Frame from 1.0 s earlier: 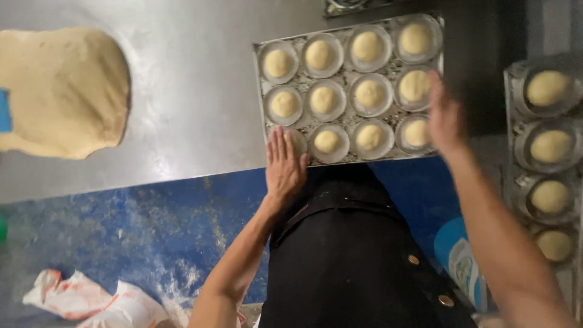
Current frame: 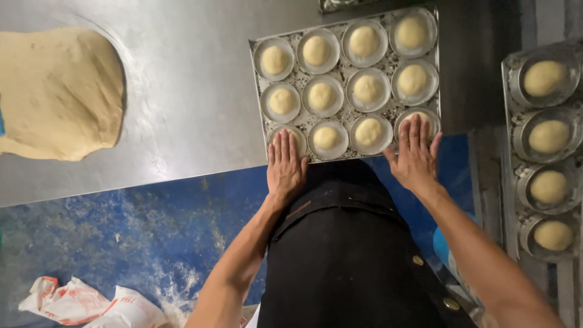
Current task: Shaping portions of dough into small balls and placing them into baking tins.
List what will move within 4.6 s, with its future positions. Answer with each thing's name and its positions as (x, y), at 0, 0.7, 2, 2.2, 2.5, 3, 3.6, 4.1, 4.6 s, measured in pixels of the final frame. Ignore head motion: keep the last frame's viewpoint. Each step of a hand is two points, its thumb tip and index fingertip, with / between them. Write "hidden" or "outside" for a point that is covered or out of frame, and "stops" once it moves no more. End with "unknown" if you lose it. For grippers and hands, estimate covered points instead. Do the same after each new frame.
left hand: (306, 158)/(289, 133) (295, 127)/(294, 126) (257, 221)/(249, 210) (261, 222)/(258, 217) (249, 202)/(249, 202) (267, 128)/(261, 112) (292, 82)/(274, 58) (295, 83)/(279, 55) (350, 116)/(340, 87)
right hand: (386, 146)/(407, 118) (385, 142)/(392, 119) (305, 172)/(302, 140) (282, 177)/(276, 143) (272, 179)/(264, 145) (294, 115)/(298, 95) (320, 64)/(331, 36) (384, 43)/(414, 13) (401, 81)/(429, 55)

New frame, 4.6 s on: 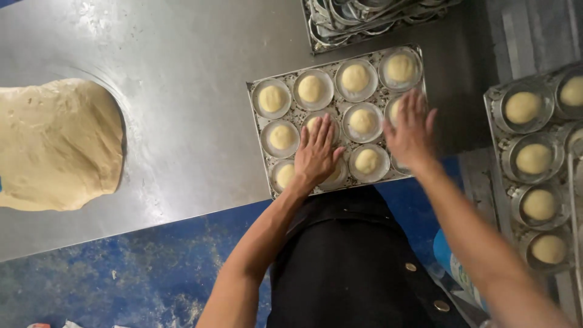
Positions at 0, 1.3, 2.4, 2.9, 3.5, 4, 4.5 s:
metal baking tray with twelve tins of dough balls: (341, 124) (341, 124) (341, 124) (336, 119) (326, 134) (341, 150) (321, 170)
left hand: (343, 146)/(330, 119) (304, 143)/(282, 122) (335, 192)/(323, 168) (288, 184)/(270, 167) (279, 198)/(286, 193) (288, 195)/(298, 183) (271, 229)/(279, 200)
right hand: (387, 111)/(410, 86) (353, 189)/(357, 156) (400, 164)/(403, 143) (422, 145)/(427, 140) (411, 178)/(392, 177) (419, 211)/(400, 212) (550, 293)/(535, 281)

